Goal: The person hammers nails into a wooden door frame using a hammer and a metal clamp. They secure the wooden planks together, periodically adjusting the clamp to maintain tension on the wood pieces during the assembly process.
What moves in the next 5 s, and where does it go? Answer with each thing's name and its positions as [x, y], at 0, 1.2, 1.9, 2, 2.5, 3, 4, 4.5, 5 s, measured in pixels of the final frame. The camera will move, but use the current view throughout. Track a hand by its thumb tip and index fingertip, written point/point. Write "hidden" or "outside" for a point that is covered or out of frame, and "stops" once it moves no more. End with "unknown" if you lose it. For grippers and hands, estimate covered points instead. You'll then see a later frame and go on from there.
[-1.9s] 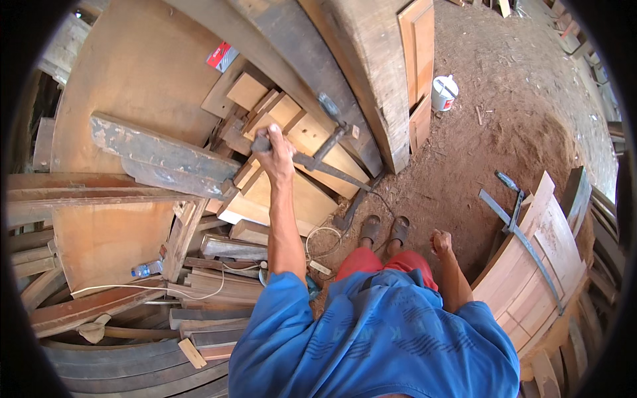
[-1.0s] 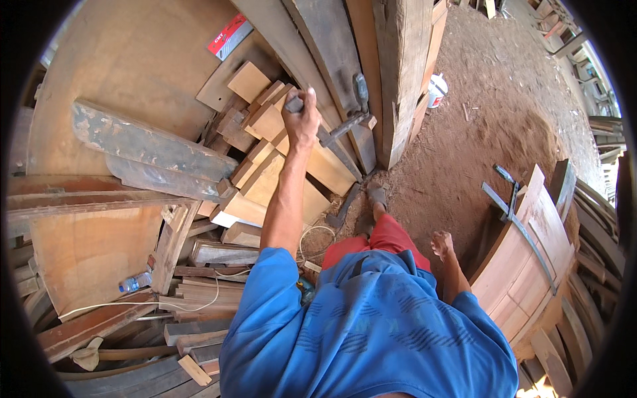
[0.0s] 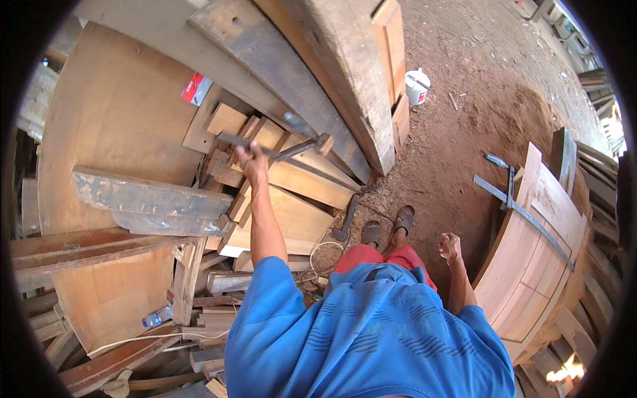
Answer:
long metal bar clamp: [283, 159] [305, 184] hidden hidden hidden hidden hidden hidden hidden
wooden-handled hammer: hidden outside outside outside outside outside outside outside [479, 384]
small metal nail punch: hidden hidden hidden hidden hidden [457, 358] [499, 361] [494, 365] [492, 366]
left hand: [252, 141]/[246, 142] [429, 235]/[441, 225] [454, 278]/[475, 275] [452, 279]/[470, 279] [465, 321]/[467, 325] [453, 362]/[455, 360] [501, 360]/[499, 361] [495, 365]/[495, 366] [493, 366]/[494, 366]
right hand: [442, 234]/[439, 238] [458, 262]/[450, 266] [438, 352]/[433, 350] [434, 349]/[430, 347] [407, 376]/[402, 374] [422, 374]/[417, 372] outside outside [469, 384]/[475, 388]

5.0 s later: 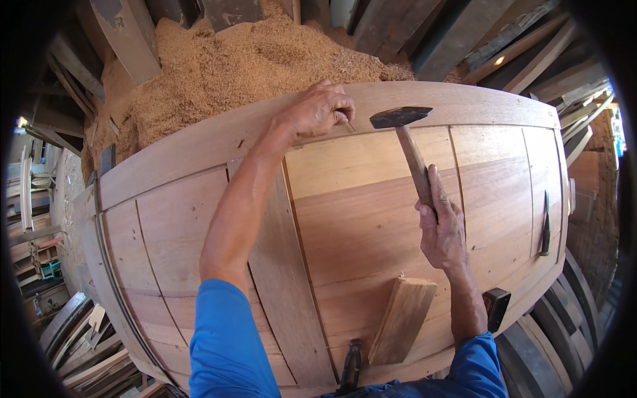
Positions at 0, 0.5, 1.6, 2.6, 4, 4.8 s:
wooden-handled hammer: [415, 161] [395, 154] [391, 144] [467, 138] [439, 170] [471, 215]
small metal nail punch: [349, 125] [352, 125] [348, 123] [351, 125] [337, 118] [270, 166]
left hand: [346, 122]/[345, 117] [347, 122]/[348, 118] [345, 120]/[346, 116] [347, 121]/[347, 117] [327, 115]/[332, 110] [269, 170]/[268, 163]
right hand: [424, 207]/[431, 165] [415, 195]/[414, 157] [415, 192]/[416, 150] [447, 195]/[466, 151] [440, 217]/[451, 181] [463, 235]/[456, 232]

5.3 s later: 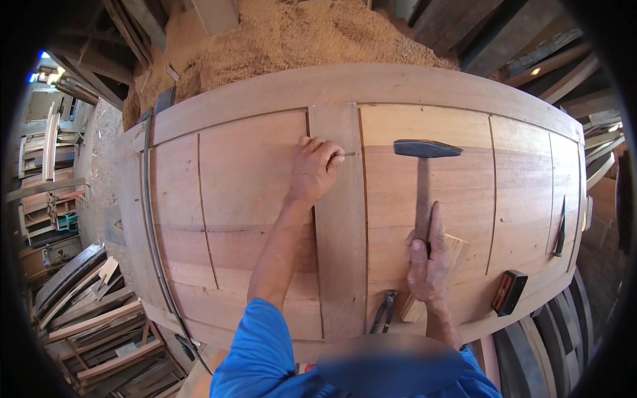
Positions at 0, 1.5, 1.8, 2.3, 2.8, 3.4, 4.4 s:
wooden-handled hammer: [423, 194] [417, 177] [393, 176] [381, 184] [382, 179] [411, 182] [417, 197]
right hand: [418, 240]/[439, 204] [400, 235]/[422, 196] [393, 225]/[404, 188] [389, 227]/[395, 190] [388, 220]/[397, 181] [403, 234]/[424, 195] [385, 228]/[395, 190]

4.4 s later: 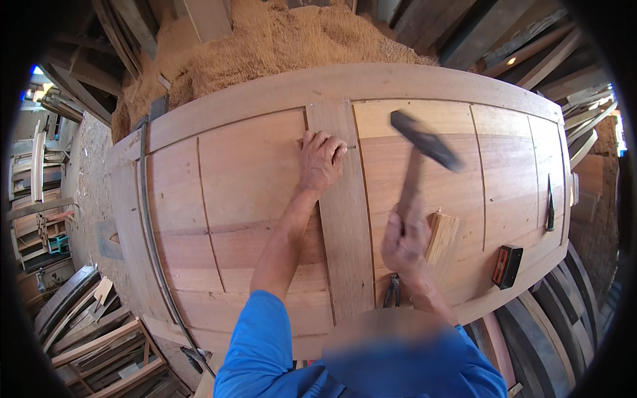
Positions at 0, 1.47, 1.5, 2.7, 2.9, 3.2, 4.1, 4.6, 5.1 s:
wooden-handled hammer: [412, 178] [375, 179] [373, 179] [369, 163] [344, 166] [345, 169] [357, 165] [347, 165] [450, 201]
small metal nail punch: [349, 147] [306, 146] [308, 146] [312, 150] [312, 152] [311, 151] [310, 151] [309, 152] [303, 162]
left hand: [340, 149]/[341, 148] [301, 146]/[298, 143] [301, 146]/[298, 143] [306, 149]/[304, 148] [306, 148]/[303, 147] [305, 145]/[302, 145] [305, 151]/[303, 149] [303, 148]/[301, 146] [295, 164]/[293, 160]
right hand: [386, 210]/[392, 173] [379, 227]/[388, 189] [378, 225]/[386, 187] [361, 214]/[367, 175] [362, 208]/[362, 171] [361, 203]/[357, 166] [363, 209]/[365, 173] [364, 203]/[360, 169] [437, 234]/[463, 207]

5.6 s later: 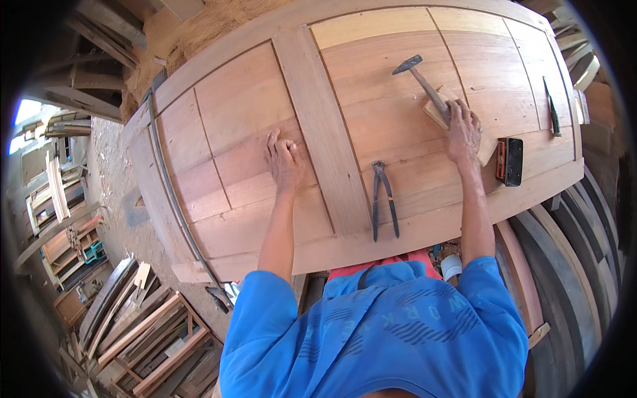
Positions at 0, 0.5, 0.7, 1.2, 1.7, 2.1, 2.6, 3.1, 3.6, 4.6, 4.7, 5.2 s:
wooden-handled hammer: [428, 90] [363, 164] [352, 167] [453, 195] [411, 223] [396, 223] [394, 235] [412, 232] [414, 235] [404, 246] [379, 217] [411, 223]
small metal nail punch: [298, 145] [294, 141] [295, 139] [326, 179] [357, 185] stops
dark metal pincers: [383, 199] [377, 201] [389, 196] [430, 177] stops
left hand: [293, 145]/[289, 144] [290, 142]/[286, 141] [293, 139]/[289, 137] [321, 181]/[322, 180] [352, 185]/[351, 184] stops
right hand: [448, 130]/[452, 101] [378, 197]/[395, 188] [384, 189]/[396, 177] [426, 223]/[433, 212] [404, 255]/[418, 233] [394, 250]/[409, 230] [385, 249]/[395, 234] [394, 258]/[414, 241] [395, 261]/[416, 243] [387, 255]/[399, 242] [388, 247]/[394, 227] [400, 256]/[418, 234]

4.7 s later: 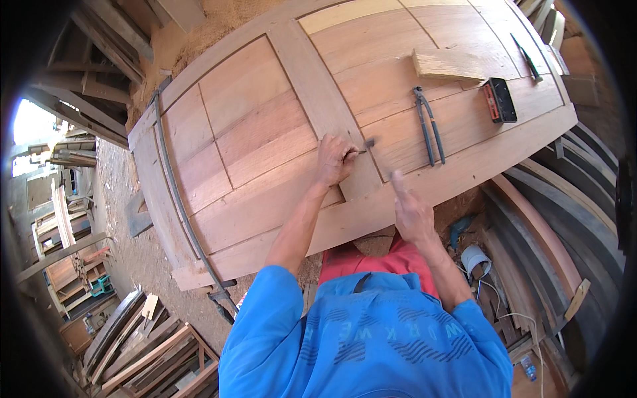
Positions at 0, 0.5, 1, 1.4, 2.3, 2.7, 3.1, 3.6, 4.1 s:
wooden-handled hammer: [385, 167] [419, 152] [386, 170] [386, 165] [385, 167] [362, 168] [354, 163] [373, 151] [373, 177]
small metal nail punch: [360, 151] [358, 150] [358, 153] [359, 153] [324, 160] [327, 157] [327, 158] [326, 155] [332, 146]
left hand: [354, 155]/[353, 152] [351, 154]/[350, 150] [353, 154]/[353, 152] [353, 153]/[353, 151] [319, 161]/[318, 159] [323, 161]/[321, 159] [323, 162]/[321, 160] [320, 157]/[320, 154] [322, 145]/[326, 142]
right hand: [402, 201]/[404, 174] [417, 195]/[429, 163] [401, 200]/[400, 172] [401, 198]/[404, 168] [393, 205]/[397, 174] [378, 202]/[376, 172] [373, 197]/[372, 168] [381, 193]/[386, 159] [383, 209]/[388, 178]

